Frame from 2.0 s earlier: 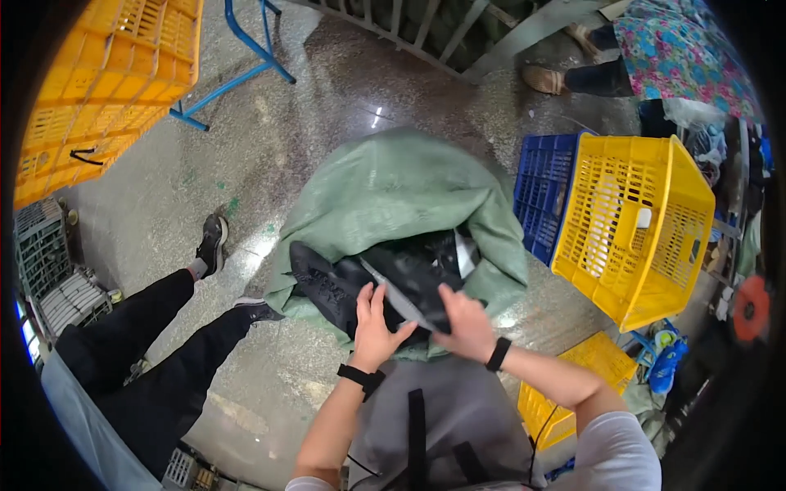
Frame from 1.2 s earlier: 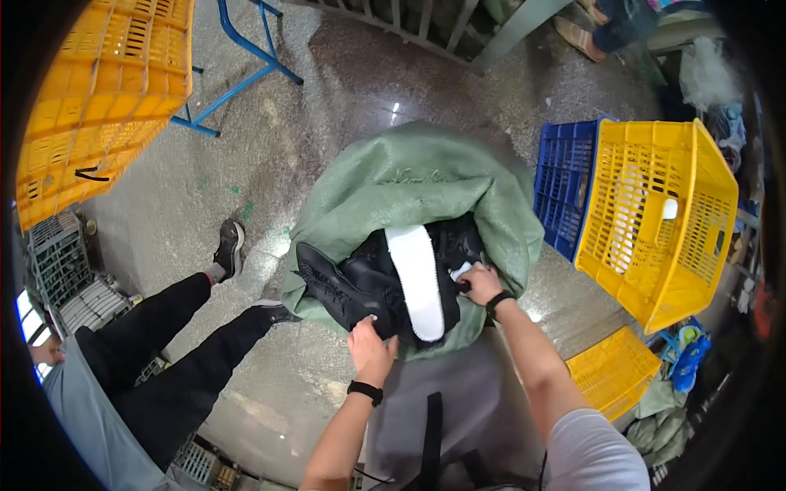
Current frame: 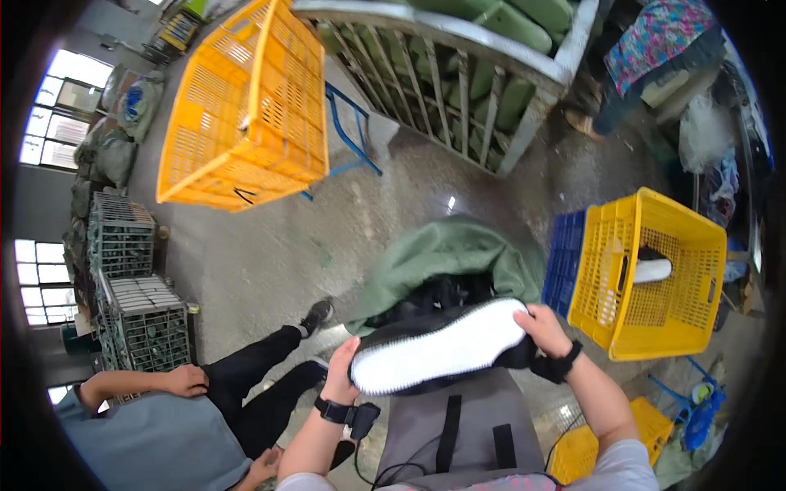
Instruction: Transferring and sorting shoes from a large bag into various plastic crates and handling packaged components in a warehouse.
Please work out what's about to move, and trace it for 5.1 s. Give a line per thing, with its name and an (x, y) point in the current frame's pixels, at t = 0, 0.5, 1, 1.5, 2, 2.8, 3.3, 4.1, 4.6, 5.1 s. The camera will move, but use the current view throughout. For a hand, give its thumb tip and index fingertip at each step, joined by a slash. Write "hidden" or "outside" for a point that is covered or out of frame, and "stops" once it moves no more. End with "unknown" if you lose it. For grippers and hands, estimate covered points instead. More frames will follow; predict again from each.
black shoe with white sole: (440, 349) (181, 115) hidden hidden hidden hidden hidden hidden hidden hidden
black shoe with white sole: (516, 354) (683, 283) (630, 276) hidden hidden hidden hidden hidden hidden hidden
black shoe with white sole: hidden hidden (426, 320) (437, 318) (428, 311) (416, 304) (410, 314) (203, 110) hidden hidden
black shoe with white sole: hidden hidden hidden hidden hidden (483, 322) (574, 345) (650, 267) hidden hidden
left hand: (348, 340)/(365, 337) (173, 172)/(174, 161) (467, 350)/(466, 328) (434, 323)/(431, 320) (415, 329)/(414, 330) (416, 325)/(411, 314) (330, 302)/(346, 299) (218, 181)/(211, 170) (464, 379)/(460, 366) (440, 368)/(433, 357)
right hand: (517, 318)/(512, 323) (722, 315)/(719, 307) (490, 322)/(483, 312) (505, 328)/(504, 327) (518, 337)/(512, 330) (540, 331)/(525, 320) (635, 346)/(625, 332) (661, 316)/(666, 306) (486, 332)/(483, 324) (484, 340)/(482, 339)

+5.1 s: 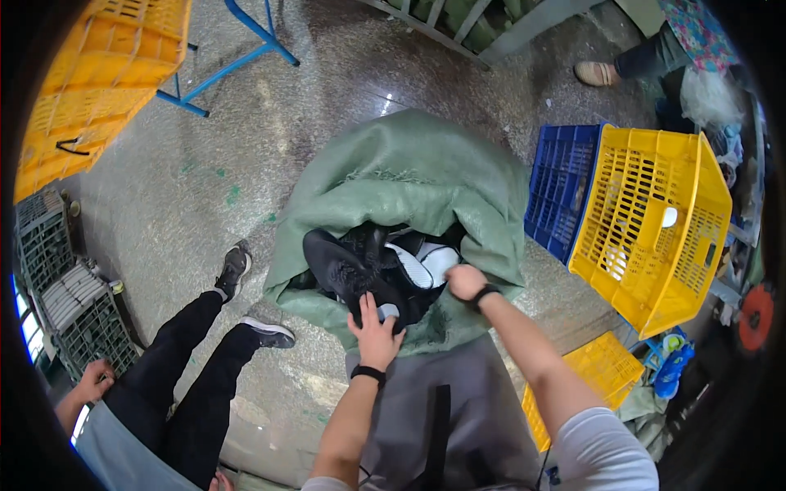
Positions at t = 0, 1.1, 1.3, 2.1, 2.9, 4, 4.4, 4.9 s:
black shoe with white sole: (351, 277) (345, 279) (347, 280) (353, 275) (374, 373) (363, 352) (381, 318) (368, 318)
black shoe with white sole: hidden hidden hidden hidden (487, 324) (551, 253) (571, 193) (494, 262)
left hand: (402, 335)/(390, 320) (385, 340)/(378, 335) (388, 338)/(381, 333) (401, 333)/(393, 328) (398, 350)/(384, 304) (316, 343)/(336, 345) (298, 345)/(321, 329) (392, 350)/(358, 312)
right hand: (453, 282)/(449, 278) (455, 268)/(458, 262) (470, 249)/(473, 245) (456, 209)/(460, 197) (579, 329)/(553, 351) (640, 301)/(630, 268) (649, 263)/(621, 249) (554, 315)/(565, 273)

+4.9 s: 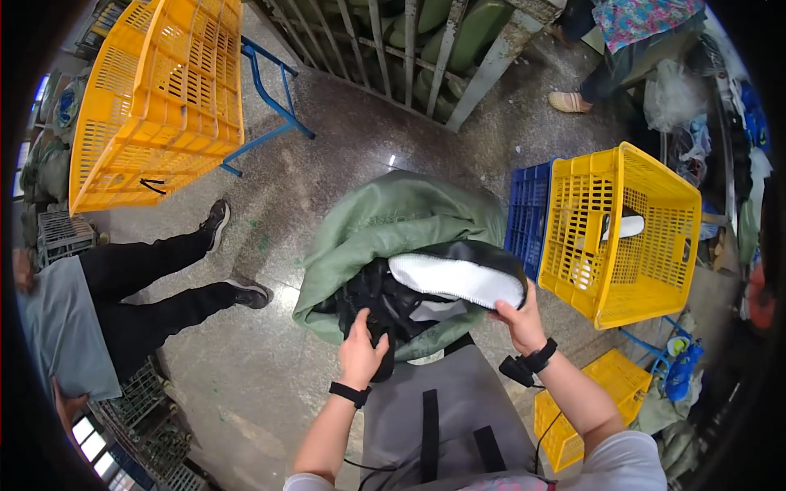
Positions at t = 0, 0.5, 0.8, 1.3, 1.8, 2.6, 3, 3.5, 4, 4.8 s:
black shoe with white sole: (372, 319) (315, 342) (317, 361) (320, 400) (279, 361) (340, 367) (342, 369) (368, 362) (345, 294) (56, 111)
black shoe with white sole: (461, 276) (446, 299) (403, 341) (400, 354) (391, 351) (456, 271) stops
black shoe with white sole: hidden hidden hidden hidden hidden (391, 319) (391, 330) (439, 341) (641, 296) (690, 254)
left hand: (388, 340)/(364, 311) (329, 345)/(325, 332) (339, 367)/(339, 336) (350, 381)/(347, 381) (314, 382)/(307, 357) (376, 382)/(379, 378) (376, 385)/(376, 381) (385, 349)/(369, 307) (257, 288)/(292, 281) unknown
right hand: (500, 304)/(511, 277) (509, 306)/(488, 306) (454, 336)/(441, 343) (440, 329)/(445, 315) (422, 385)/(406, 368) (421, 330)/(418, 324) (415, 328)/(409, 327) (455, 358)/(456, 369) (631, 329)/(627, 336) (690, 292)/(682, 281)

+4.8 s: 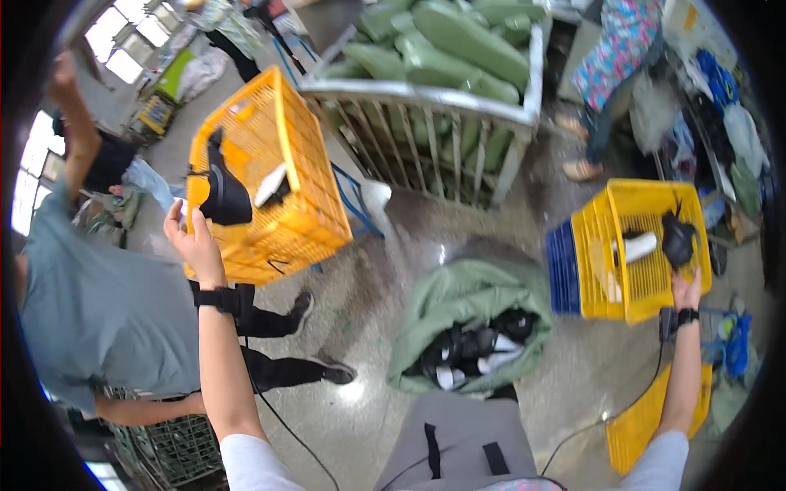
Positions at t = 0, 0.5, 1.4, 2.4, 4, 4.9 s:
black shoe with white sole: hidden (472, 343) (503, 376) (490, 393) (412, 379) (327, 269)
black shoe with white sole: hidden (447, 346) (447, 346) (447, 346) (516, 351) (615, 341)
left hand: (198, 215)/(192, 208) (454, 387)/(454, 379) (465, 362)/(456, 354) (447, 409)/(444, 411) (366, 369)/(378, 365) (292, 319)/(282, 300)
right hand: (689, 267)/(681, 263) (489, 363)/(487, 332) (543, 374)/(520, 383) (527, 372)/(534, 369) (564, 339)/(553, 332) (640, 325)/(637, 321)

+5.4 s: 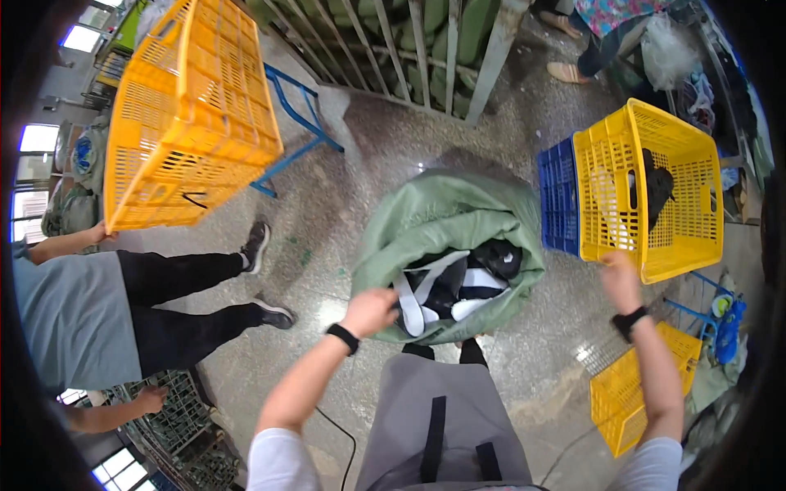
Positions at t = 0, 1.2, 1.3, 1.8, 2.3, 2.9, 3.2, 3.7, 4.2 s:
black shoe with white sole: hidden (505, 318) (523, 299) (543, 331) (549, 345) (512, 357) (513, 345) (701, 203) hidden
black shoe with white sole: hidden hidden (469, 306) (484, 307) (488, 319) (454, 330) (457, 318) (118, 113) hidden
left hand: (392, 312)/(391, 290) (437, 331)/(436, 327) (440, 336)/(436, 333) (469, 329)/(456, 311) (470, 348)/(462, 329) (384, 338)/(402, 330) (358, 318)/(367, 302) (129, 152)/(105, 143) (414, 306)/(416, 285)
right hand: (610, 276)/(607, 263) (541, 338)/(558, 318) (545, 331)/(568, 309) (557, 355)/(579, 330) (555, 363)/(562, 335) (515, 297)/(502, 310) (525, 311)/(515, 313) (730, 237)/(733, 224) (446, 272)/(446, 265)

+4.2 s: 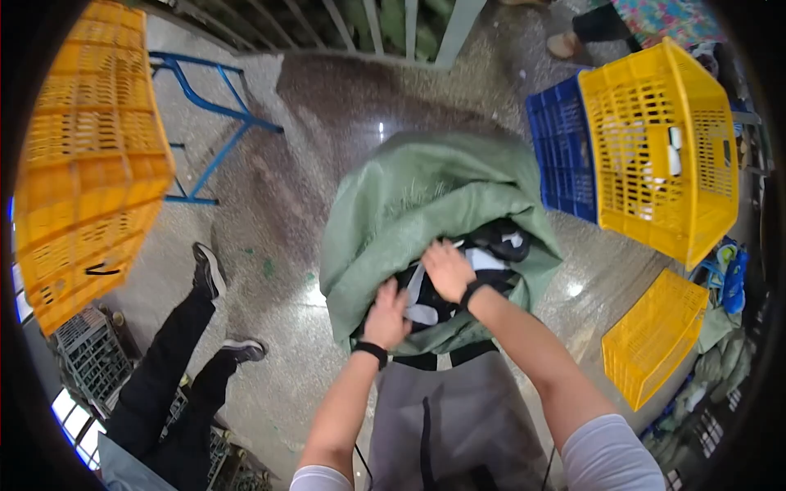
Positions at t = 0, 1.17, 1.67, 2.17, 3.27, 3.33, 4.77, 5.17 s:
black shoe with white sole: hidden (433, 339) (398, 372) (394, 383) hidden hidden hidden hidden
black shoe with white sole: hidden (446, 287) (446, 287) (439, 283) (737, 151) (736, 147) hidden hidden
black shoe with white sole: hidden hidden (416, 270) (416, 270) (416, 270) (416, 270) (470, 325) (449, 383)
left hand: (405, 317)/(403, 290) (360, 320)/(344, 317) (362, 388)/(346, 378) (382, 400)/(354, 384) unknown
right hand: (438, 267)/(436, 256) (483, 340)/(481, 323) (462, 285)/(456, 278) (439, 298)/(435, 296) (742, 241)/(728, 223) (723, 244)/(712, 226) (522, 306)/(511, 303) (460, 381)/(448, 353)

